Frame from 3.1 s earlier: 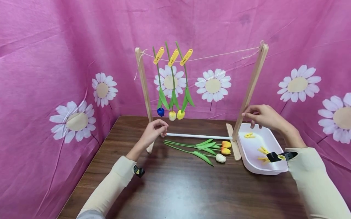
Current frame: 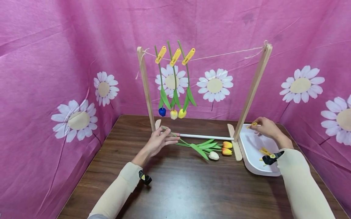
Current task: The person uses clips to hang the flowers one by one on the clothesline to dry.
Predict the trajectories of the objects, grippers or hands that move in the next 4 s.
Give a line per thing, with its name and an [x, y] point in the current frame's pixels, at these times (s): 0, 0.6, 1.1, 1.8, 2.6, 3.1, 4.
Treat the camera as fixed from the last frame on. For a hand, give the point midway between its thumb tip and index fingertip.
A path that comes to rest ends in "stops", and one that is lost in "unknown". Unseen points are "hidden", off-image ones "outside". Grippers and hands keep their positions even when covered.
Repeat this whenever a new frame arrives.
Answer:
white tulip: [193, 146] [187, 140] [188, 136] [194, 119] [201, 97] [200, 88] hidden
yellow clothespin: [253, 125] [253, 114] [261, 96] [244, 85] [218, 68] [213, 58] hidden
left hand: [174, 132] [180, 128] [187, 122] [198, 102] [208, 75] [208, 67] unknown
right hand: [257, 127] [257, 113] [268, 90] [252, 80] [225, 61] [222, 48] unknown

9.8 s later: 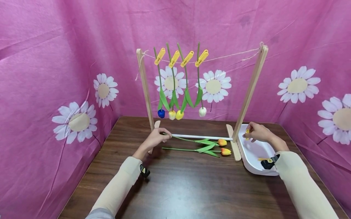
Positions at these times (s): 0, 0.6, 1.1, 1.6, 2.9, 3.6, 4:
orange-yellow tulip: [197, 141] [192, 137] [190, 132] [191, 129] [206, 107] [212, 88] [212, 85]
yellow clothespin: [247, 133] [246, 127] [247, 122] [248, 114] [244, 83] [228, 64] [226, 53]
left hand: [175, 137] [174, 123] [180, 120] [187, 118] [213, 99] [219, 76] [218, 73]
right hand: [251, 136] [249, 127] [250, 121] [252, 112] [249, 79] [236, 58] [235, 45]

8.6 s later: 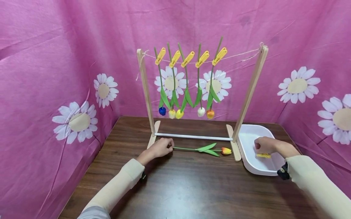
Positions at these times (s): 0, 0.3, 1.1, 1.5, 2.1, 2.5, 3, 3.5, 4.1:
orange-yellow tulip: [200, 150] [200, 149] [200, 145] [195, 139] [197, 136] [197, 131] [210, 121] [222, 103] hidden
yellow clothespin: [263, 156] [260, 150] [255, 129] [251, 122] [249, 111] [254, 103] [250, 92] [245, 79] hidden
left hand: [176, 149] [176, 149] [180, 137] [179, 124] [191, 124] [198, 122] [216, 110] [231, 89] unknown
right hand: [264, 152] [260, 146] [254, 132] [253, 123] [253, 113] [260, 102] [258, 90] [253, 74] unknown

